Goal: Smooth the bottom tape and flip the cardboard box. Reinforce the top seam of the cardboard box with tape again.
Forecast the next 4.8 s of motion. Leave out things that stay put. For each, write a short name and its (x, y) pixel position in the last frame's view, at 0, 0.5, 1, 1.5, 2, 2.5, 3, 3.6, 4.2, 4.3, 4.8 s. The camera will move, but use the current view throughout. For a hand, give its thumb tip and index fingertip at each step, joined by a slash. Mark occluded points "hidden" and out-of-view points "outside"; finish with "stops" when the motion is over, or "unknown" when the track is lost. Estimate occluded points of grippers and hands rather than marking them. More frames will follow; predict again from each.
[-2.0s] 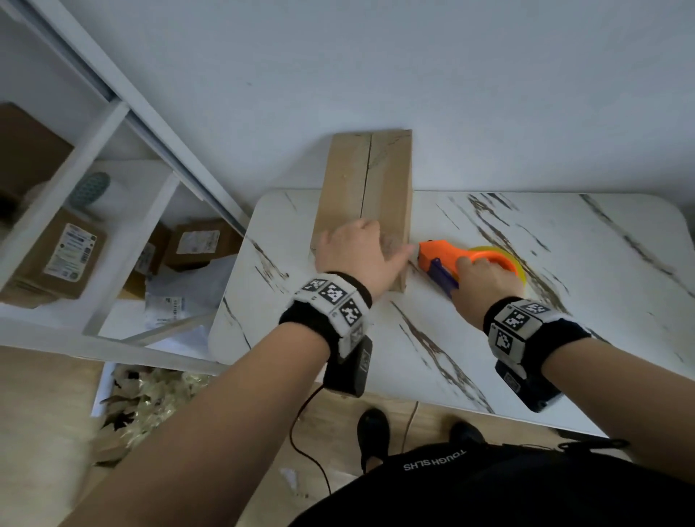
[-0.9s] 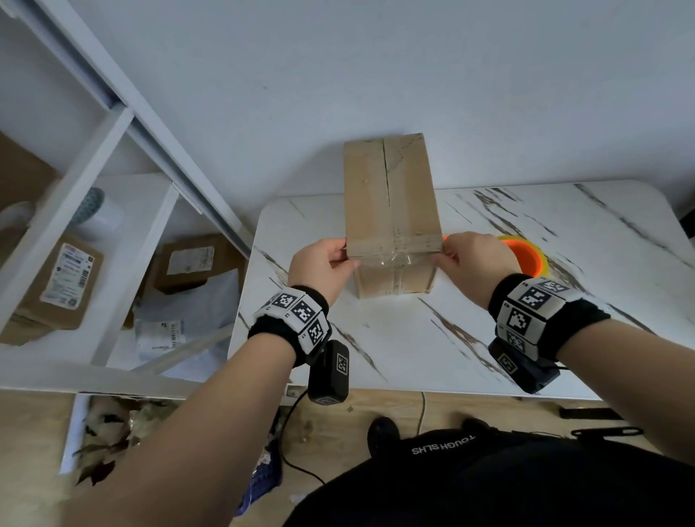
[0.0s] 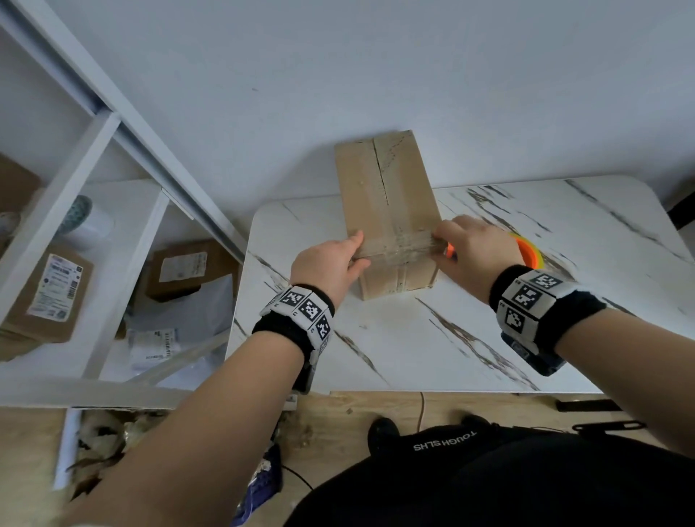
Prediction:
brown cardboard box: (389, 213) (387, 212) (393, 214) (378, 227) (359, 253) (338, 252) (369, 236) (387, 215) (417, 190) (418, 190) (434, 188)
orange and purple tape dispenser: (520, 252) (520, 252) (520, 252) (520, 252) (520, 252) (520, 252) (520, 252) (520, 252) (500, 246) (498, 247) (526, 186)
left hand: (368, 253)/(362, 224) (365, 256)/(362, 228) (369, 259)/(367, 229) (374, 285)/(384, 276) (314, 289)/(289, 228) (299, 280)/(314, 250) (345, 290)/(349, 253) (376, 253)/(383, 219) (417, 256)/(409, 204) (415, 255)/(409, 207) (425, 206)/(409, 190)
right hand: (435, 253)/(443, 240) (407, 270)/(411, 266) (434, 249)/(430, 244) (386, 302)/(405, 283) (422, 264)/(395, 241) (370, 255)/(392, 215) (377, 284)/(355, 243) (428, 247)/(391, 224) (483, 279)/(496, 266) (491, 281)/(496, 272) (521, 193)/(528, 205)

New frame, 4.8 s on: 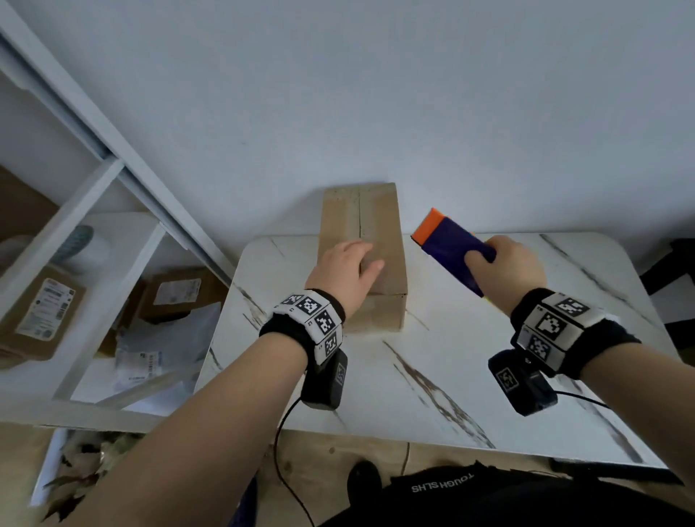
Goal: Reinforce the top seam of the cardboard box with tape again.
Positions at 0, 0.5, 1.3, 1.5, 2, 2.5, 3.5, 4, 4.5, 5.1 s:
brown cardboard box: (364, 250) (353, 280) (353, 280) (353, 280) (353, 280) (353, 280) (353, 280) (362, 270) (374, 260) (405, 264)
orange and purple tape dispenser: (458, 250) (414, 237) (410, 257) (416, 258) (448, 282) (439, 280) (438, 283) (441, 283) (446, 283) (493, 293)
left hand: (379, 257)/(370, 240) (346, 230)/(354, 224) (340, 239)/(346, 240) (323, 243)/(328, 248) (307, 278)/(310, 282) (314, 275)/(313, 283) (300, 282)/(309, 276) (346, 298)/(339, 265) (378, 317)/(374, 270) (370, 312)/(371, 268)
right hand: (471, 251)/(480, 262) (419, 201)/(454, 230) (398, 228)/(441, 245) (405, 231)/(452, 245) (428, 254)/(467, 264) (422, 253)/(460, 262) (423, 255)/(461, 268) (425, 256)/(466, 269) (426, 258)/(466, 272) (465, 268)/(504, 281)

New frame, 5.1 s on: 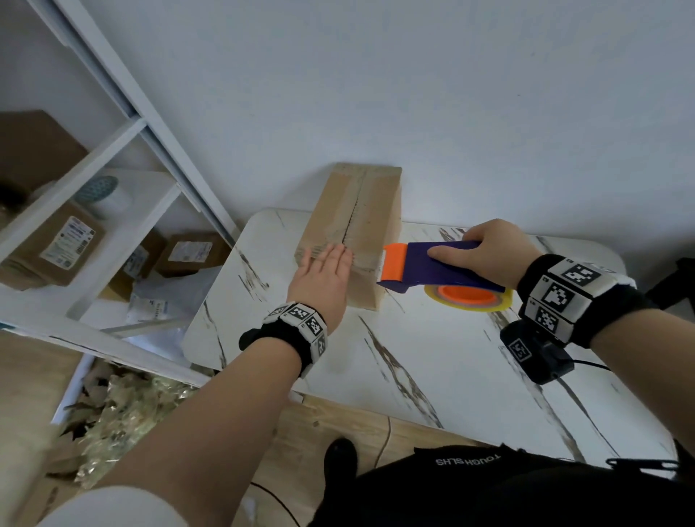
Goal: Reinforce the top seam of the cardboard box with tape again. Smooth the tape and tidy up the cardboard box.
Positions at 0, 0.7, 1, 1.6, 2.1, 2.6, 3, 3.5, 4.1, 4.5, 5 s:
brown cardboard box: (353, 228) (375, 233) (372, 226) (362, 225) (343, 225) (310, 227) (292, 233) (282, 239) (285, 235) stops
orange and purple tape dispenser: (442, 271) (454, 292) (438, 289) (444, 302) (429, 301) stops
left hand: (340, 282)/(348, 241) (391, 263)/(351, 252) (379, 268)/(350, 252) (376, 279)/(354, 254) (369, 287)/(353, 250) (299, 246)/(297, 238) (289, 264)/(306, 255) (301, 277)/(305, 254) (307, 269)/(317, 248) (307, 267)/(317, 245) (306, 264)/(320, 241)
right hand: (429, 249)/(464, 265) (439, 269)/(475, 286) (422, 264)/(459, 281) (440, 283)/(466, 298) (414, 314)/(438, 330) (383, 273)/(380, 277) (374, 285)/(366, 280) (352, 291)/(364, 280) (361, 278)/(369, 253) (365, 277)/(372, 253) (332, 292)/(340, 260)

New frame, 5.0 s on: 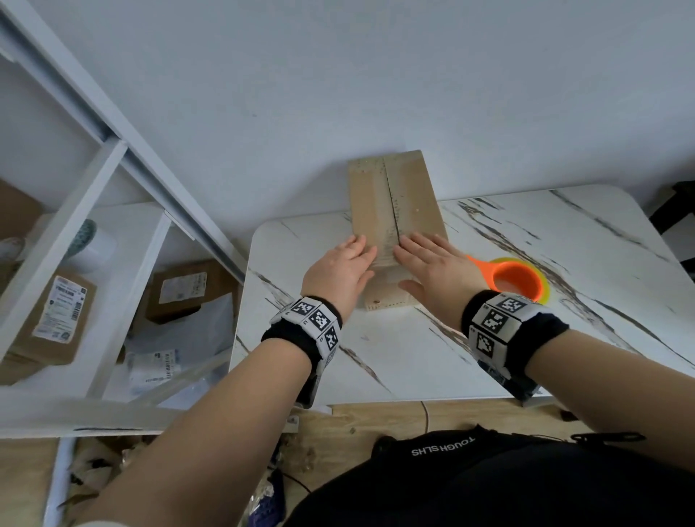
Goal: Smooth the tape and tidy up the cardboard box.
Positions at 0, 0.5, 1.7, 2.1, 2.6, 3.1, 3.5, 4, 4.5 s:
brown cardboard box: (396, 225) (394, 228) (366, 251) (368, 247) (365, 250) (365, 250) (379, 243) (374, 245) (371, 217)
left hand: (371, 264)/(375, 237) (377, 268)/(381, 240) (367, 277)/(362, 235) (360, 269)/(354, 229) (345, 276)/(329, 240) (335, 277)/(324, 224) (347, 272)/(334, 217) (349, 271)/(330, 215) (347, 245)/(326, 191)
right hand: (402, 287)/(399, 252) (419, 280)/(409, 263) (427, 273)/(406, 239) (383, 271)/(365, 233) (393, 276)/(393, 239) (396, 269)/(393, 231) (365, 273)/(356, 218) (410, 267)/(431, 205) (406, 236)/(421, 178)

